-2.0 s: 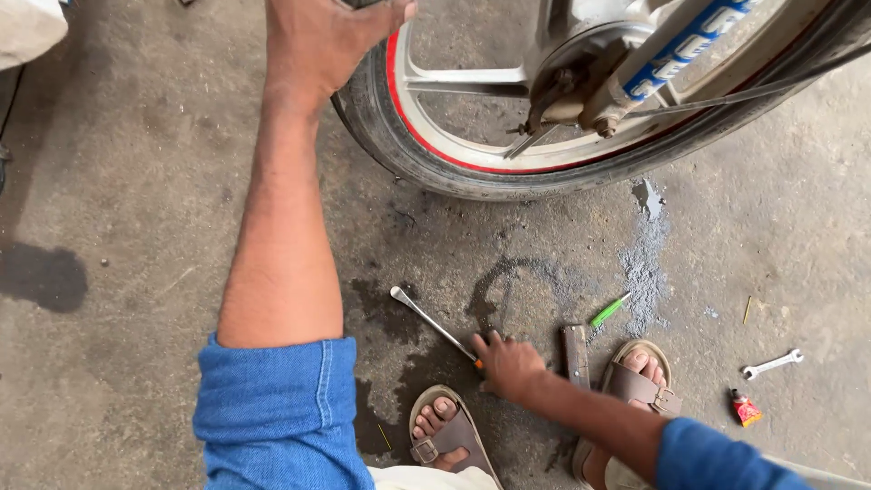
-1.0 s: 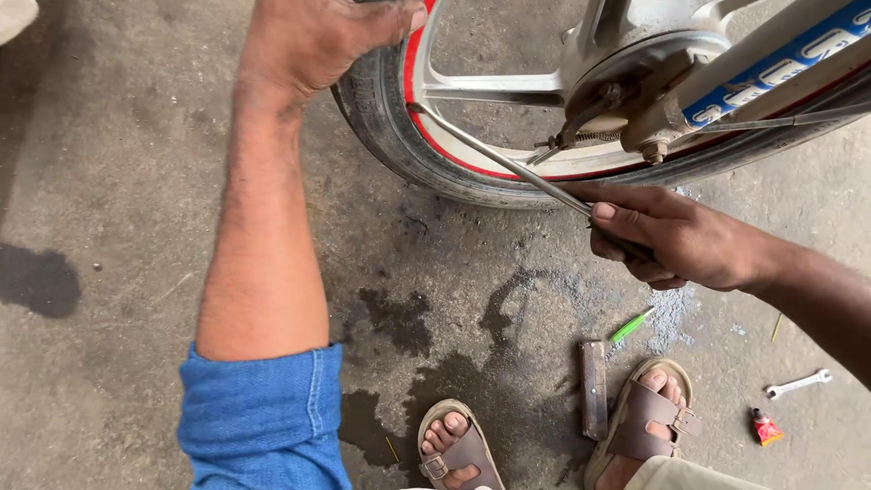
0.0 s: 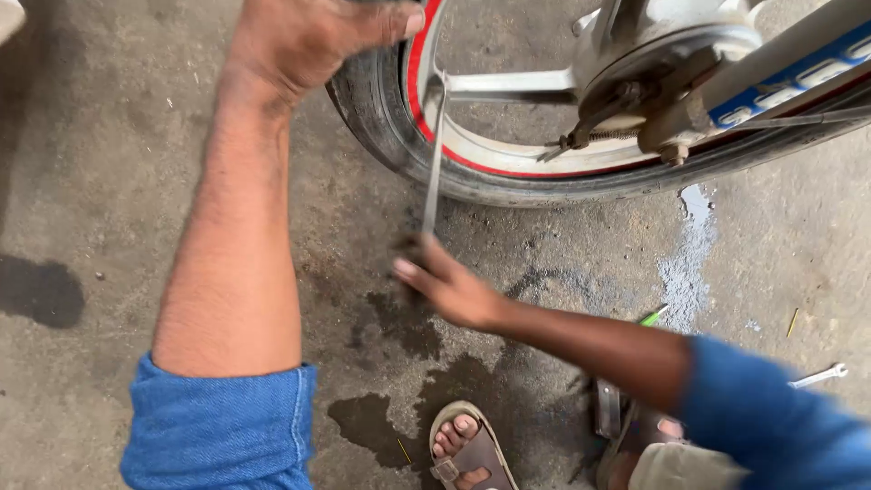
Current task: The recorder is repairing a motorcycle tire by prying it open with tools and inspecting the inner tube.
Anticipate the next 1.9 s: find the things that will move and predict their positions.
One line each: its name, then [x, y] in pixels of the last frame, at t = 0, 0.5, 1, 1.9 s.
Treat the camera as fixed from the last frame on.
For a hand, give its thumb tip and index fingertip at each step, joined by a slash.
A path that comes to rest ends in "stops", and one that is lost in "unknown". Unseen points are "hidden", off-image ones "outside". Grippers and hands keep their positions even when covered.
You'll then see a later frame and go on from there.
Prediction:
metal tire lever with black handle: [433, 184] [545, 179] [352, 230] [538, 225]
motorcycle wheel with red-striped rim: [626, 52] [608, 52] [612, 60] [603, 52]
left hand: [420, 33]/outside [415, 58]/[402, 25] [387, 52]/[376, 29] [357, 42]/[341, 19]
right hand: [402, 266]/[397, 250] [568, 209]/[560, 234] [303, 252]/[305, 257] [558, 241]/[564, 272]

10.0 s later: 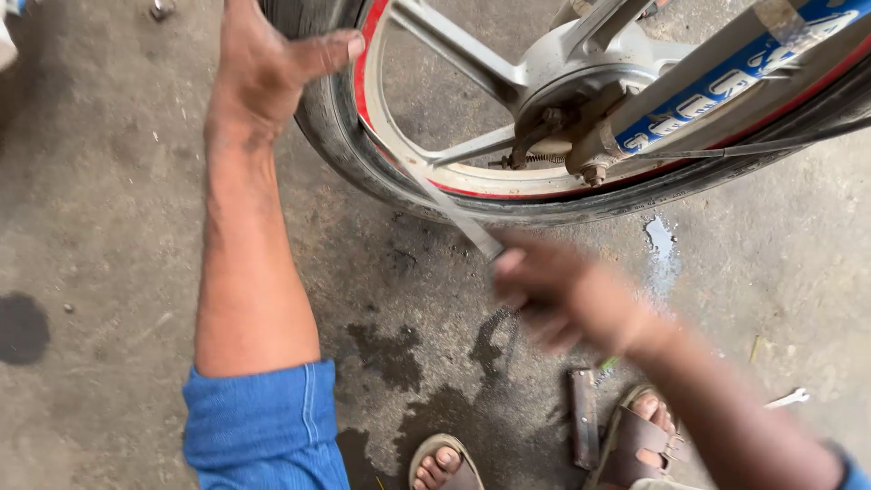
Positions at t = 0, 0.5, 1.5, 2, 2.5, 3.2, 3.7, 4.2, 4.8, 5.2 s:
metal tire lever with black handle: [465, 225] [364, 192] [377, 254] [395, 239] [470, 270] [409, 248] [375, 202] [484, 228] [343, 247] [357, 208]
motorcycle wheel with red-striped rim: [572, 84] [578, 86] [589, 89] [592, 93] [607, 93] [573, 86] [599, 79] [599, 72] [600, 65] [604, 81]
right hand: [498, 287]/[481, 234] [349, 248]/[359, 242] [355, 318]/[380, 285] [394, 290]/[408, 284] [503, 348]/[484, 308] [440, 329]/[434, 304] [367, 267]/[376, 251] [534, 248]/[506, 251] [306, 279]/[319, 276] [337, 262]/[344, 253]

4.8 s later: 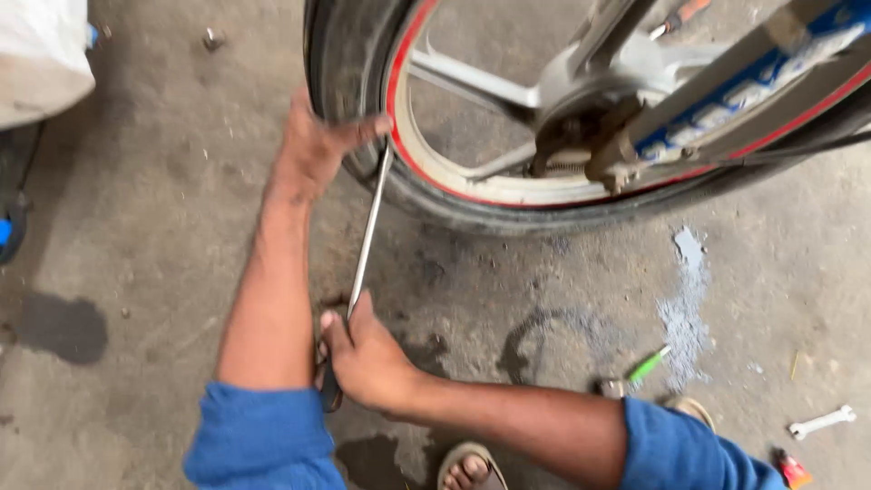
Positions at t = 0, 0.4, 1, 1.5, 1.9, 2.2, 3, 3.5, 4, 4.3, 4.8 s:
metal tire lever with black handle: [359, 275] [374, 236] [495, 349] [540, 304] [465, 336] [366, 333] [526, 340] [470, 312] [431, 311] [543, 335] [597, 439]
motorcycle wheel with red-striped rim: [592, 95] [597, 111] [635, 116] [599, 149] [582, 148] [601, 147] [627, 177] [610, 166] [619, 175] [634, 171] [670, 147]
left hand: [384, 124]/[366, 63] [384, 128]/[373, 72] [425, 174]/[395, 114] [417, 255]/[389, 183] [370, 242]/[355, 185] [401, 255]/[371, 176] [435, 258]/[377, 142] [410, 243]/[362, 137] [423, 251]/[379, 160] [431, 253]/[379, 154] [482, 38]/outside
right hand: [325, 307]/[338, 303] [355, 288]/[363, 279] [517, 408]/[502, 369] [594, 331]/[569, 312] [500, 397]/[491, 371] [324, 387]/[345, 372] [559, 390]/[530, 333] [498, 358]/[493, 325] [452, 359]/[454, 347] [572, 365]/[569, 356] [617, 469]/[627, 460]

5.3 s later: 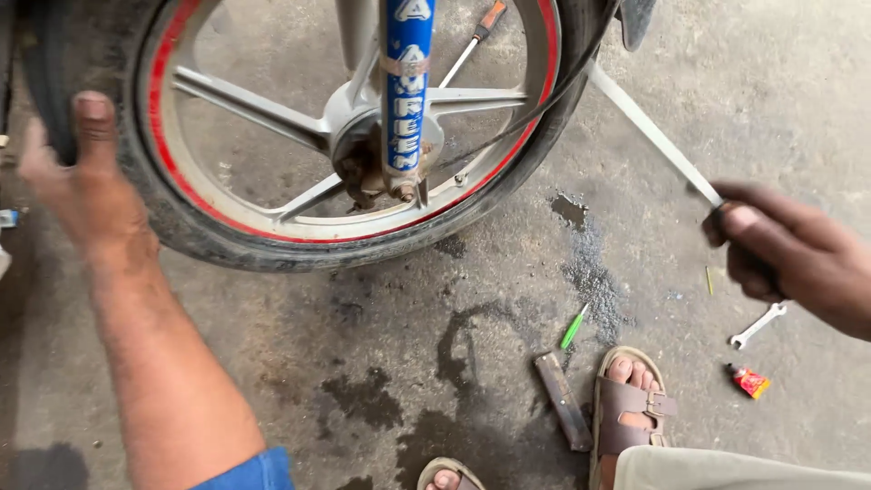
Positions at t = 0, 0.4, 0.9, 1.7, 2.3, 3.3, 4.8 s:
metal tire lever with black handle: [680, 163] [683, 93] [612, 125] [455, 196] [453, 152] [335, 238] [395, 431]
motorcycle wheel with red-striped rim: [367, 125] [360, 132] [371, 147] [366, 156] [386, 150] [349, 163] [407, 227]
left hand: [99, 109]/[93, 102] [115, 140]/[85, 138] [152, 145]/[146, 145] [177, 154]/[168, 153] [175, 156]/[169, 151] [171, 192]/[119, 137] [310, 356]/[204, 310]
right hand: [720, 234]/[694, 219] [734, 115]/[708, 107] unknown

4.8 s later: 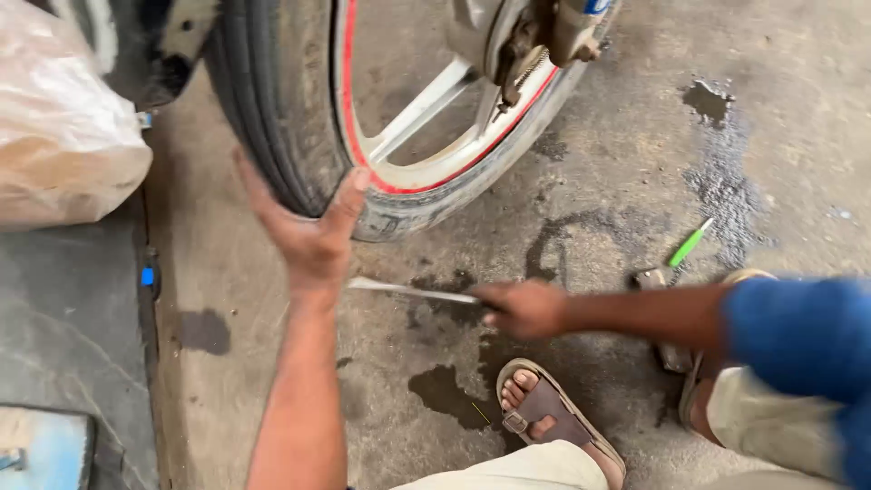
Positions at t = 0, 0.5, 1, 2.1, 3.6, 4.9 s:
metal tire lever with black handle: [442, 295] [510, 181] [448, 280] [509, 163] [542, 213] [435, 331]
motorcycle wheel with red-striped rim: [456, 48] [450, 61] [459, 31] [462, 59] [491, 58] [456, 53]
left hand: [356, 186]/[255, 136] [350, 195]/[255, 140] [342, 168]/[287, 123] [359, 197]/[301, 147] [363, 133]/[291, 57] [333, 158]/[268, 120]
right hand: [486, 327]/[472, 296] [581, 169]/[574, 182] [469, 312]/[467, 335] [537, 150]/[530, 170] [583, 212]/[562, 206] [450, 368]/[458, 361]

